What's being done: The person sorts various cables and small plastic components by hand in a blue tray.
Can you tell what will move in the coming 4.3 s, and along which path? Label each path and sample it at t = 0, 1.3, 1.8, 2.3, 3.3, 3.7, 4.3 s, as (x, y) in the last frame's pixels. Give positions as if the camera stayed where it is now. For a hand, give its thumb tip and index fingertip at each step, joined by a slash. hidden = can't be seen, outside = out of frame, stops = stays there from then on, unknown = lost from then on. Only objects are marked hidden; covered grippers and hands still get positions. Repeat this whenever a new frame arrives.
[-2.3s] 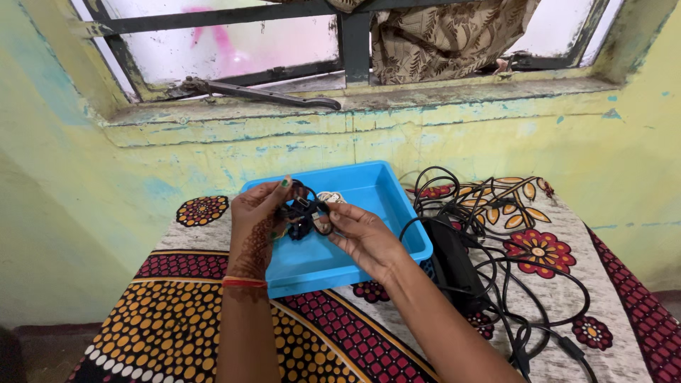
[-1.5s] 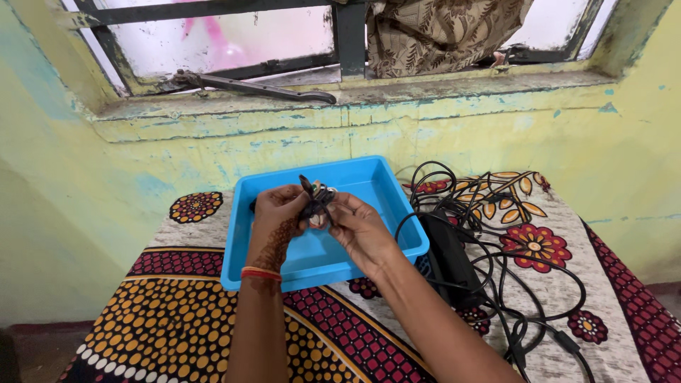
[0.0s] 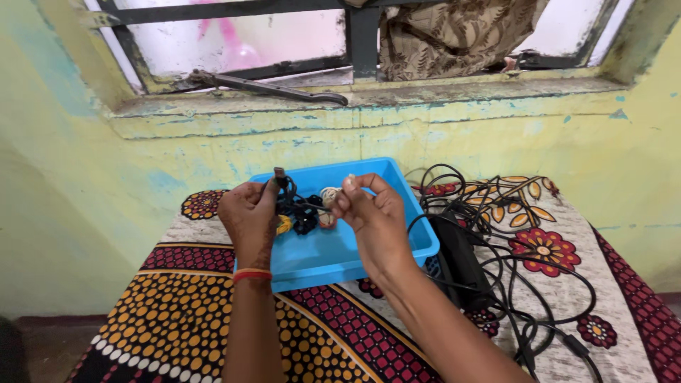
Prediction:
short black USB cable: (287, 194) (340, 210) (342, 203) (326, 204) (339, 209) (319, 214) (330, 205)
left hand: (276, 178)/(275, 197) (329, 185)/(337, 193) (333, 173)/(347, 191) (314, 177)/(322, 193) (351, 199)/(340, 207) (321, 192)/(307, 209) (341, 193)/(328, 208)
right hand: (348, 185)/(350, 194) (349, 210)/(339, 197) (358, 198)/(360, 194) (350, 195)/(332, 201) (349, 217)/(359, 213) (324, 220)/(342, 226) (341, 214)/(348, 213)

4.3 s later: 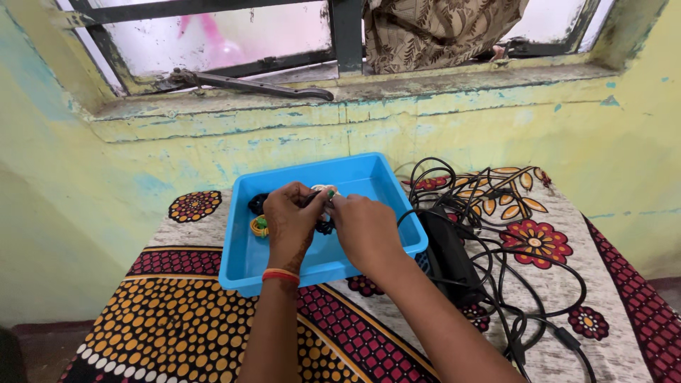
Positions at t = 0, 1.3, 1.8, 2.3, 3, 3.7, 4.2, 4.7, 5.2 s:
short black USB cable: (318, 200) (338, 194) (329, 196) (313, 192) (320, 190) (330, 191) (327, 192) (326, 190) (321, 196)
left hand: (329, 188)/(317, 204) (321, 171)/(326, 192) (318, 169)/(318, 183) (305, 166)/(302, 181) (304, 165)/(310, 182) (316, 173)/(318, 186) (308, 169)/(317, 191) (322, 172)/(325, 188) (330, 177)/(323, 203)
right hand: (330, 209)/(338, 208) (364, 195)/(351, 191) (347, 202)/(335, 198) (327, 194)/(317, 197) (338, 190)/(330, 187) (349, 195)/(340, 194) (347, 186)/(340, 188) (362, 175)/(350, 179) (333, 209)/(341, 206)

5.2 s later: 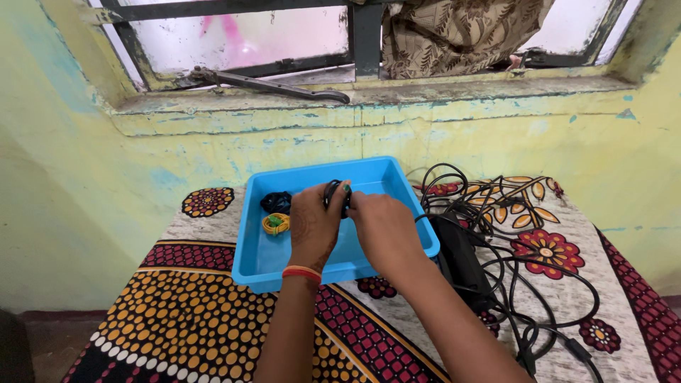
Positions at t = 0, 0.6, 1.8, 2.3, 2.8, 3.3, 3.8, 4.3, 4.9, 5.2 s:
short black USB cable: (337, 197) (305, 198) (334, 191) (341, 197) (333, 199) (350, 204) (342, 203) (350, 207) (338, 204) (342, 226)
left hand: (348, 179)/(339, 204) (289, 180)/(300, 192) (315, 174)/(329, 184) (339, 169)/(337, 182) (324, 175)/(329, 183) (339, 186)/(345, 193) (340, 182)/(339, 190) (347, 185)/(347, 196) (345, 187)/(338, 197) (347, 213)/(344, 217)
right hand: (349, 211)/(357, 208) (339, 217)/(340, 222) (364, 198)/(353, 201) (344, 211)/(333, 210) (347, 214)/(333, 207) (361, 210)/(354, 200) (347, 204)/(344, 182) (347, 206)/(356, 195) (345, 217)/(348, 203) (348, 212)/(352, 208)

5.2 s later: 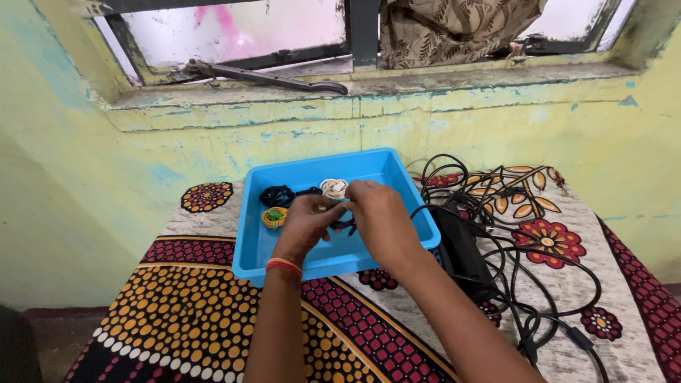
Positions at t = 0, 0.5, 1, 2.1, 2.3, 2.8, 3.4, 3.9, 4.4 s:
short black USB cable: (342, 217) (350, 198) (326, 175) (381, 170) (367, 168) (361, 172) (361, 178) (355, 181) (349, 183)
left hand: (347, 205)/(345, 208) (347, 184)/(342, 185) (319, 157)/(321, 163) (372, 170)/(375, 159) (357, 165)/(359, 160) (344, 164)/(355, 169) (343, 168)/(352, 168) (344, 170)/(346, 169) (343, 170)/(346, 178)
right hand: (348, 202)/(352, 199) (364, 203)/(373, 205) (353, 189)/(352, 190) (395, 171)/(382, 173) (366, 177)/(365, 180) (370, 176)/(360, 178) (362, 183)/(361, 177) (363, 187)/(368, 171) (348, 199)/(356, 183)

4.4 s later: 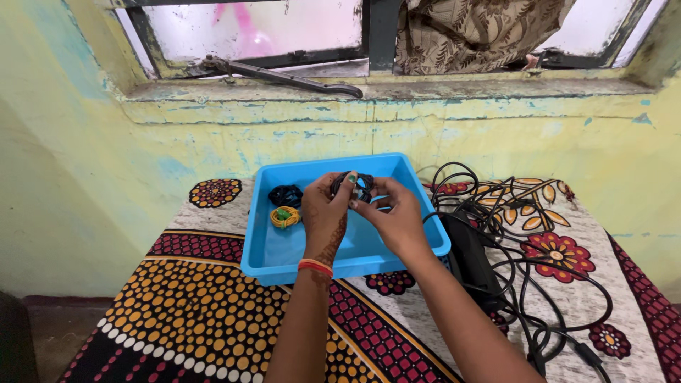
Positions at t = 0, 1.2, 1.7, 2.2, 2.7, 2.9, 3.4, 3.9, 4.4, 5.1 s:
short black USB cable: (356, 188) (339, 188) (373, 189) (379, 193) (373, 197) (368, 198) (351, 218) (350, 215) hidden hidden
left hand: (352, 175)/(354, 183) (325, 166)/(332, 182) (360, 189)/(361, 189) (369, 205)/(370, 215) (334, 181)/(327, 176) (318, 174)/(319, 171) (326, 211)/(304, 190) (297, 191)/(283, 186) (327, 217)/(295, 188) (316, 207)/(287, 190)
right hand: (355, 203)/(364, 188) (348, 195)/(338, 201) (379, 188)/(382, 183) (378, 198)/(378, 183) (371, 204)/(375, 191) (367, 213)/(365, 200) (362, 225)/(360, 207) (355, 215)/(360, 202) (325, 219)/(328, 189) (328, 221)/(328, 194)

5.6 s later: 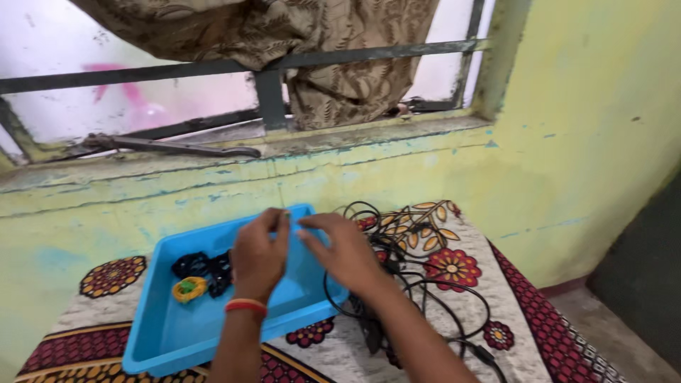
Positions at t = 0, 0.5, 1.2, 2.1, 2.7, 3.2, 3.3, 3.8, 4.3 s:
long black power cable: (417, 281) (387, 243) (407, 248) (344, 232) (348, 236) (302, 242) (292, 244) (273, 235) (285, 266)
left hand: (286, 215)/(285, 214) (389, 255)/(381, 233) (388, 223)/(385, 204) (210, 180)/(232, 214) (353, 225)/(349, 210) (284, 201)/(294, 194) (261, 195)/(274, 187) (88, 236)/(102, 231) (284, 222)/(287, 199)
right hand: (301, 236)/(303, 222) (389, 256)/(385, 228) (398, 217)/(396, 214) (395, 237)/(407, 224) (355, 214)/(349, 191) (331, 233)/(333, 191) (322, 236)/(319, 200) (367, 199)/(369, 197) (305, 222)/(304, 212)

